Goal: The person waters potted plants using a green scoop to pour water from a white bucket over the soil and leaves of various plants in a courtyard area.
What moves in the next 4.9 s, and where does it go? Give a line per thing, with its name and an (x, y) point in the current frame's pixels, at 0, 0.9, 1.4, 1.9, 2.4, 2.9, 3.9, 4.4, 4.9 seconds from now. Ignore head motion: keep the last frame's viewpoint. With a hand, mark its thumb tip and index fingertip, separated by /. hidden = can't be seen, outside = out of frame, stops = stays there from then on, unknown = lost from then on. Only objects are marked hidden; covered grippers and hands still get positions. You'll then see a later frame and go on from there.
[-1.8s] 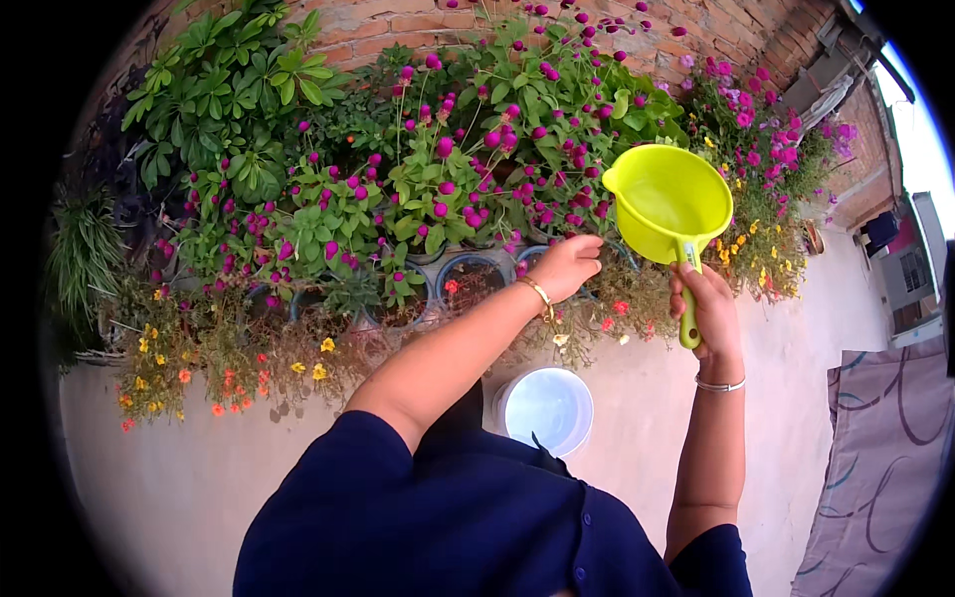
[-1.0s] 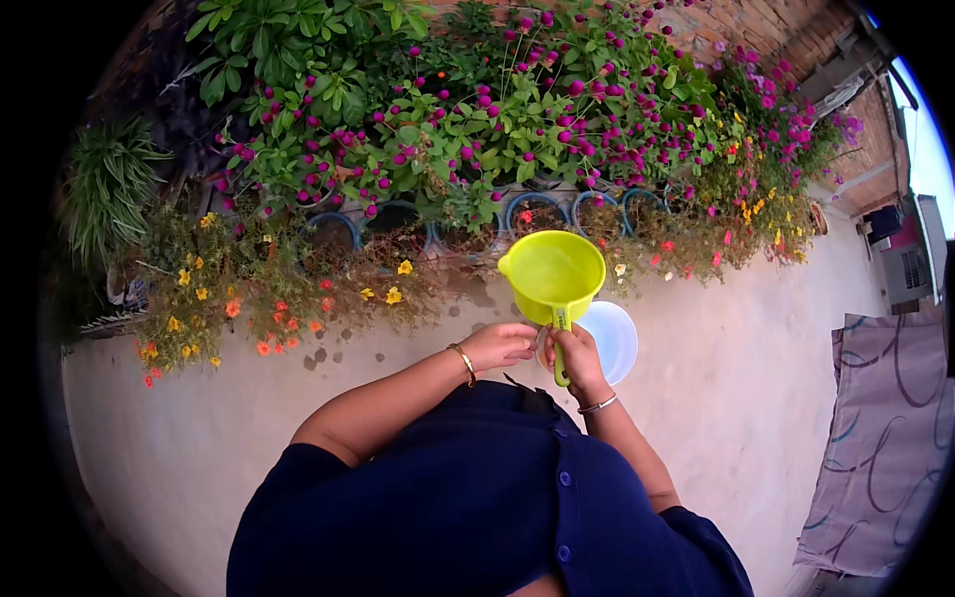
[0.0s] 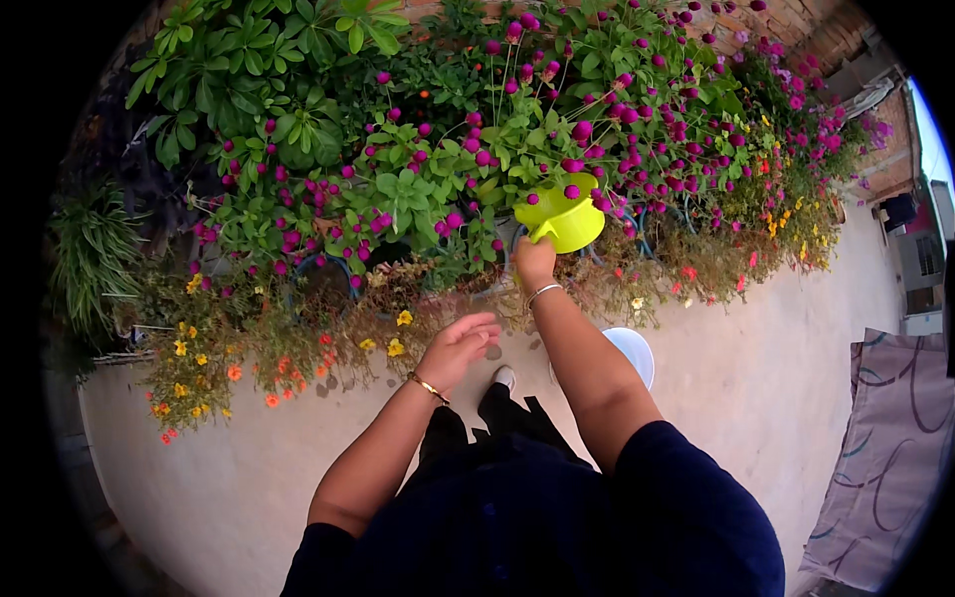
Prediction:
green plastic water scoop: (561, 215) (450, 332) (421, 292) (467, 313) (599, 373) (611, 381) (614, 383) (626, 339) (557, 265)
left hand: (483, 337)/(491, 320) (465, 368)/(463, 369) (411, 332)/(421, 332) (485, 361)/(480, 359) (596, 413)/(591, 413) (606, 399)/(600, 405) (617, 430)/(608, 429) (638, 422)/(627, 407) (565, 329)/(565, 323)
right hand: (519, 238)/(522, 244) (445, 386)/(444, 378) (400, 351)/(407, 340) (463, 379)/(459, 370) (582, 420)/(575, 416) (588, 405)/(590, 408) (606, 422)/(599, 428) (618, 412)/(612, 406) (554, 328)/(554, 331)

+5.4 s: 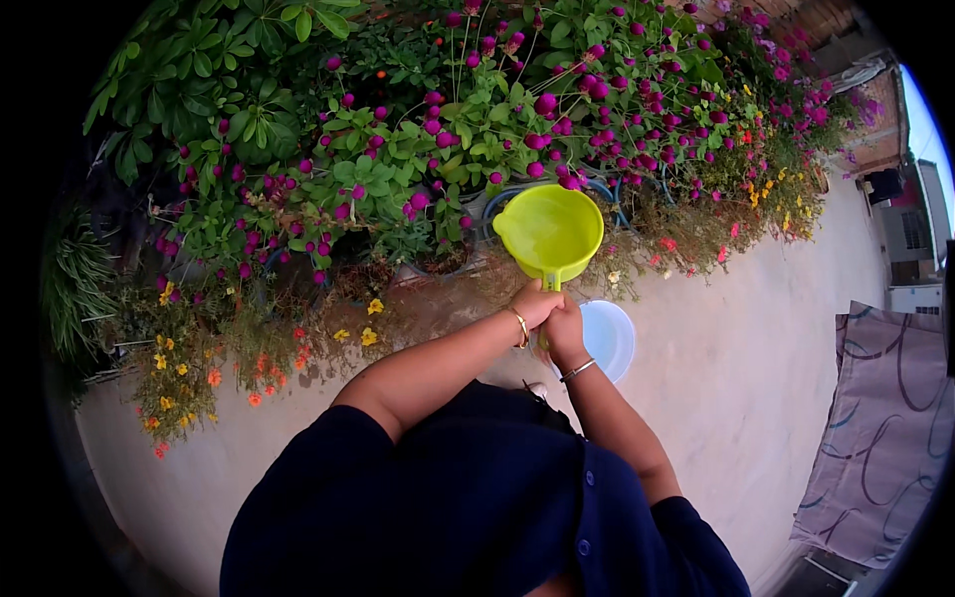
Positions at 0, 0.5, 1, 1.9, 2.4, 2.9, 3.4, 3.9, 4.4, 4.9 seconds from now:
green plastic water scoop: (551, 236) (613, 251) (626, 244) (686, 224) (700, 219) (731, 212) (744, 218) (660, 326) (588, 351) (573, 335)
left hand: (559, 301)/(557, 296) (600, 302)/(601, 301) (614, 298)/(615, 297) (673, 259)/(673, 262) (694, 257)/(691, 258) (717, 241)/(719, 246) (733, 259)/(727, 259) (668, 368)/(665, 372) (586, 388)/(578, 387) (574, 367)/(567, 364)
right hand: (545, 300)/(539, 302) (589, 302)/(591, 305) (604, 296)/(602, 296) (664, 260)/(667, 265) (687, 257)/(682, 256) (707, 241)/(709, 246) (725, 257)/(723, 256) (665, 372)/(659, 376) (581, 375)/(581, 384) (571, 363)/(570, 369)

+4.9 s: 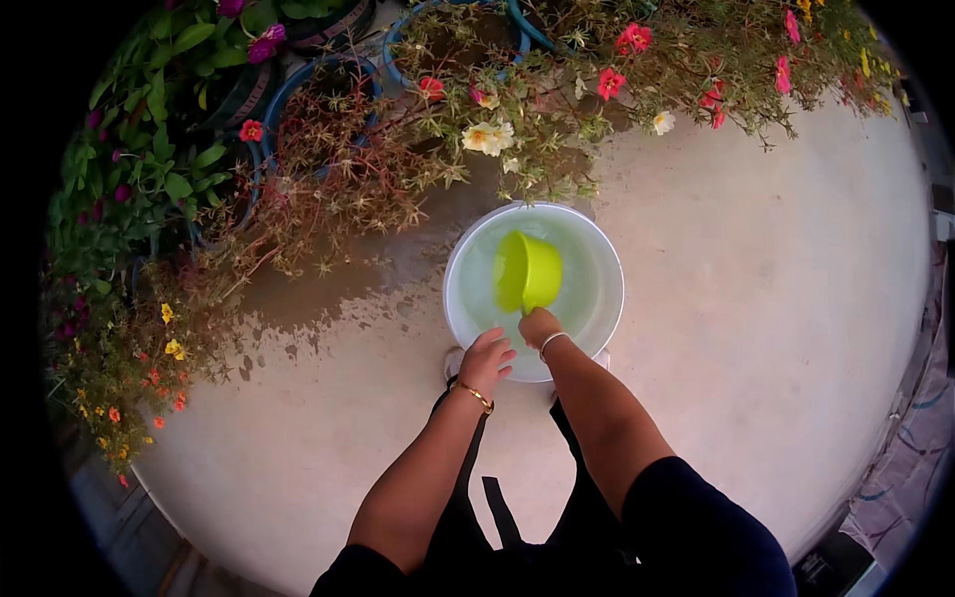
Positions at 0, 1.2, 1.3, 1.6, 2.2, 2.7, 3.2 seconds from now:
green plastic water scoop: (527, 273) (905, 114) hidden (848, 30) hidden hidden hidden
left hand: (503, 342)/(501, 333) (912, 221)/(891, 201) (913, 207)/(891, 188) (878, 96)/(857, 90) unknown
right hand: (527, 321)/(529, 330) (914, 223)/(907, 229) (913, 205)/(908, 213) (865, 88)/(862, 95) unknown

